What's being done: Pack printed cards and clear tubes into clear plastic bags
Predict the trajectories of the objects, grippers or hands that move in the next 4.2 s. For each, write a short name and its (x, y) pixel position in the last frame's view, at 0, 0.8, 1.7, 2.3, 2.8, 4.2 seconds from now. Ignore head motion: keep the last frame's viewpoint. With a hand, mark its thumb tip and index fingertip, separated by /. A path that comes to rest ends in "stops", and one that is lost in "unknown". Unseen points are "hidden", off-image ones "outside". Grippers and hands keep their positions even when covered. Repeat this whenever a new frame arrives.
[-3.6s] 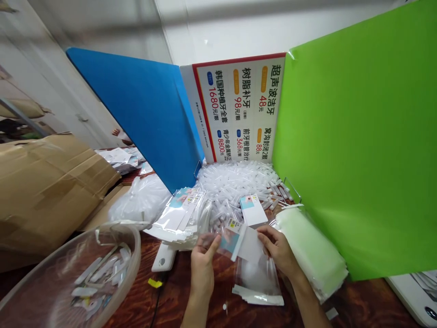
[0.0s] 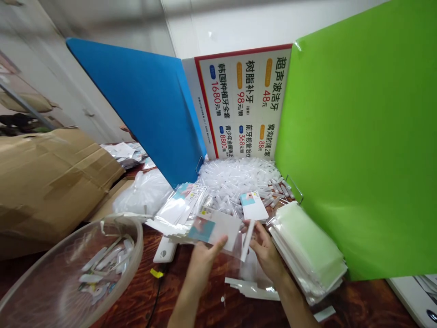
white and blue printed card: (214, 229) (181, 202) (180, 204) (180, 204) (180, 204) hidden
clear plastic bag with white strip: (221, 231) (179, 208) (177, 209) (177, 209) (177, 209) hidden
white and blue printed card: (253, 206) (252, 205) (259, 253) (259, 264) (251, 252) (200, 216)
clear plastic bag with white strip: hidden (247, 258) (235, 254) (232, 246) (234, 246) (204, 222)
left hand: (223, 233)/(215, 223) (171, 204)/(169, 201) (226, 252)/(223, 249) (235, 240)/(227, 232) (241, 238)/(234, 234) (207, 227)/(206, 223)
right hand: (246, 236)/(244, 224) (256, 209)/(260, 203) (271, 249)/(267, 242) (267, 253)/(261, 247) (265, 242)/(260, 240) (243, 232)/(242, 235)

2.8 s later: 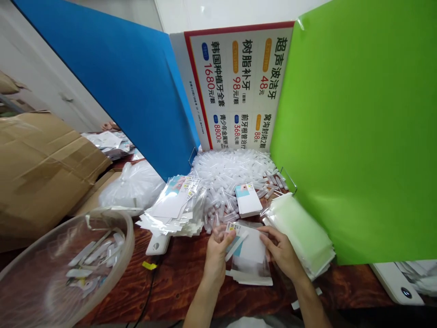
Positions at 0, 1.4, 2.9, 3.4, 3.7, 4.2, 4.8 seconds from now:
white and blue printed card: (246, 244) (194, 209) (171, 196) (171, 196) (171, 196) hidden hidden
clear plastic bag with white strip: (229, 239) (197, 216) (167, 202) (167, 202) (167, 202) hidden hidden
white and blue printed card: (248, 198) (248, 198) (244, 236) (227, 228) (199, 215) (172, 196) (174, 200)
clear plastic bag with white strip: hidden (247, 259) (216, 238) (222, 228) (205, 218) (170, 202) (171, 206)
left hand: (235, 231)/(229, 226) (200, 220)/(200, 216) (210, 232)/(205, 235) (217, 231)/(216, 229) (205, 225)/(203, 224) (163, 194)/(160, 190) (233, 250)/(232, 233)
right hand: (259, 234)/(254, 231) (237, 224)/(237, 227) (253, 231)/(249, 225) (245, 226)/(241, 220) (237, 224)/(235, 209) (248, 204)/(257, 202) (261, 201)/(259, 197)

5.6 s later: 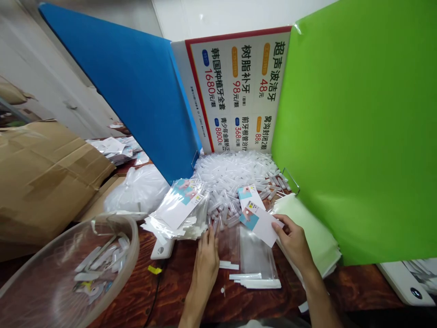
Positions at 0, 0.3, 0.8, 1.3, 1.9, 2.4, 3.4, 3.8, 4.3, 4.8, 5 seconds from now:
white and blue printed card: (261, 223) (260, 264) (247, 243) (226, 226) (179, 201) (177, 198) (177, 198) (177, 198) (177, 198) hidden hidden
clear plastic bag with white strip: (229, 246) (225, 245) (231, 242) (233, 232) (177, 207) (174, 205) (174, 205) (174, 205) (174, 205) hidden hidden
white and blue printed card: (250, 198) (250, 198) (250, 198) (250, 198) (250, 198) (250, 201) (248, 249) (251, 263) (237, 235) (191, 207) (178, 198)
clear plastic bag with white strip: hidden hidden hidden hidden (226, 248) (225, 249) (221, 242) (226, 243) (237, 237) (195, 213) (178, 205)
left hand: (215, 240)/(217, 227) (216, 237)/(218, 236) (222, 236)/(223, 234) (230, 238)/(231, 241) (172, 204)/(171, 207) (219, 244)/(214, 238) (217, 234)/(215, 233) (218, 237)/(215, 237) (236, 241)/(232, 236) (191, 213)/(185, 207) (171, 199)/(165, 198)
right hand: (273, 223)/(270, 220) (265, 247)/(258, 246) (260, 235)/(255, 230) (245, 237)/(243, 223) (253, 202)/(252, 201) (256, 206)/(260, 202) (259, 237)/(253, 234) (257, 241)/(253, 240) (259, 233)/(253, 224) (248, 236)/(245, 226) (247, 233)/(243, 228)

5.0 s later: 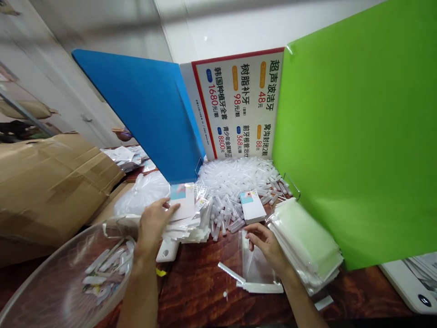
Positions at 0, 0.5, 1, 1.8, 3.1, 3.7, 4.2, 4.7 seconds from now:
white and blue printed card: (182, 201) (179, 203) (190, 207) (187, 211) (184, 200) (181, 204) stops
white and blue printed card: (252, 205) (252, 205) (252, 205) (252, 205) (252, 205) (250, 204) (252, 202) (251, 248)
clear plastic bag with white strip: (236, 255) (236, 255) (236, 255) (236, 255) (236, 255) (239, 262) (232, 249) (229, 235)
left hand: (176, 203)/(171, 202) (193, 226)/(192, 222) (186, 231)/(190, 228) (186, 234)/(194, 228) (183, 222)/(191, 214) (232, 254)/(226, 243) (230, 248)/(231, 251) (221, 229)/(219, 231)
right hand: (248, 235)/(244, 230) (247, 213)/(241, 211) (215, 235)/(210, 237) (211, 218)/(215, 235) (248, 203)/(250, 210) (255, 202)/(257, 200) (258, 205)/(261, 202) (258, 235)/(254, 234)

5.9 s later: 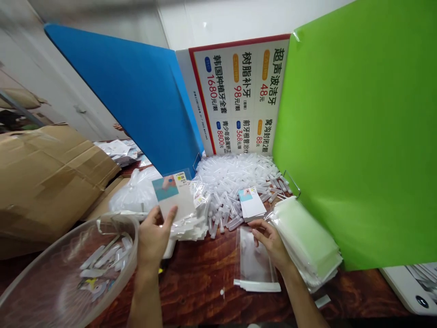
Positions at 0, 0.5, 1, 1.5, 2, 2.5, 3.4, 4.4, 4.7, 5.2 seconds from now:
white and blue printed card: (251, 201) (251, 201) (250, 201) (253, 199) (249, 253) (226, 227) (176, 200) (176, 200) (176, 200) hidden
clear plastic bag with white strip: (257, 259) (257, 259) (254, 257) (233, 253) (228, 239) (231, 231) (174, 206) (174, 206) (174, 206) hidden
white and blue printed card: hidden hidden hidden hidden (252, 201) (252, 201) (252, 201) (244, 256) (232, 230) (175, 197)
clear plastic bag with white strip: hidden hidden hidden hidden hidden hidden (254, 258) (221, 241) (233, 233) (175, 205)
left hand: (180, 208)/(176, 210) (192, 208)/(191, 208) (241, 253)/(238, 245) (231, 245)/(225, 247) (218, 226)/(211, 226) (237, 235)/(229, 227) (234, 237)/(229, 237) (214, 230)/(209, 225) (229, 235)/(225, 231) (169, 204)/(167, 205)
right hand: (252, 229)/(249, 225) (268, 223)/(257, 228) (255, 204)/(259, 206) (260, 205)/(262, 201) (261, 236)/(256, 233) (246, 233)/(243, 218) (256, 206)/(264, 203) (254, 240)/(249, 238) (253, 228)/(248, 224) (250, 210)/(245, 207)

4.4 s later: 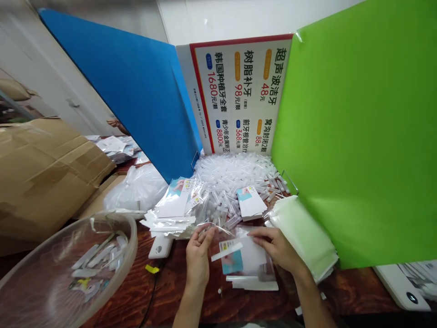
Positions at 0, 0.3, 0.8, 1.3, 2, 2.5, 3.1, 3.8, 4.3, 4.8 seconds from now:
white and blue printed card: (243, 255) (231, 229) (174, 195) (175, 198) (175, 198) (175, 198) hidden hidden hidden hidden
clear plastic bag with white strip: (220, 240) (231, 232) (173, 203) (172, 205) (172, 205) (172, 205) hidden hidden hidden hidden
white and blue printed card: (251, 200) (251, 200) (251, 200) (250, 200) (259, 241) (244, 240) (178, 200) (175, 198) stops
clear plastic bag with white strip: hidden hidden (243, 255) (243, 255) (221, 245) (231, 237) (181, 209) (173, 205) stops
white and blue printed card: hidden hidden hidden hidden (251, 201) (251, 201) (251, 201) (249, 200) (251, 202) (252, 261)
clear plastic bag with white strip: hidden hidden hidden hidden (254, 264) (254, 264) (254, 264) (251, 259) (231, 251) (227, 244)
left hand: (213, 229)/(207, 223) (228, 233)/(223, 230) (167, 202)/(165, 203) (229, 237)/(226, 229) (216, 236)/(214, 235) (221, 232)/(219, 231) (174, 206)/(170, 202) (240, 251)/(229, 229) (223, 239)/(217, 236) (216, 225)/(205, 220)
right hand: (253, 239)/(247, 237) (252, 227)/(246, 223) (250, 209)/(244, 206) (254, 206)/(261, 202) (270, 232)/(265, 228) (262, 234)/(257, 229) (248, 224)/(242, 217) (255, 204)/(261, 200) (262, 203)/(260, 200) (259, 242)/(254, 241)

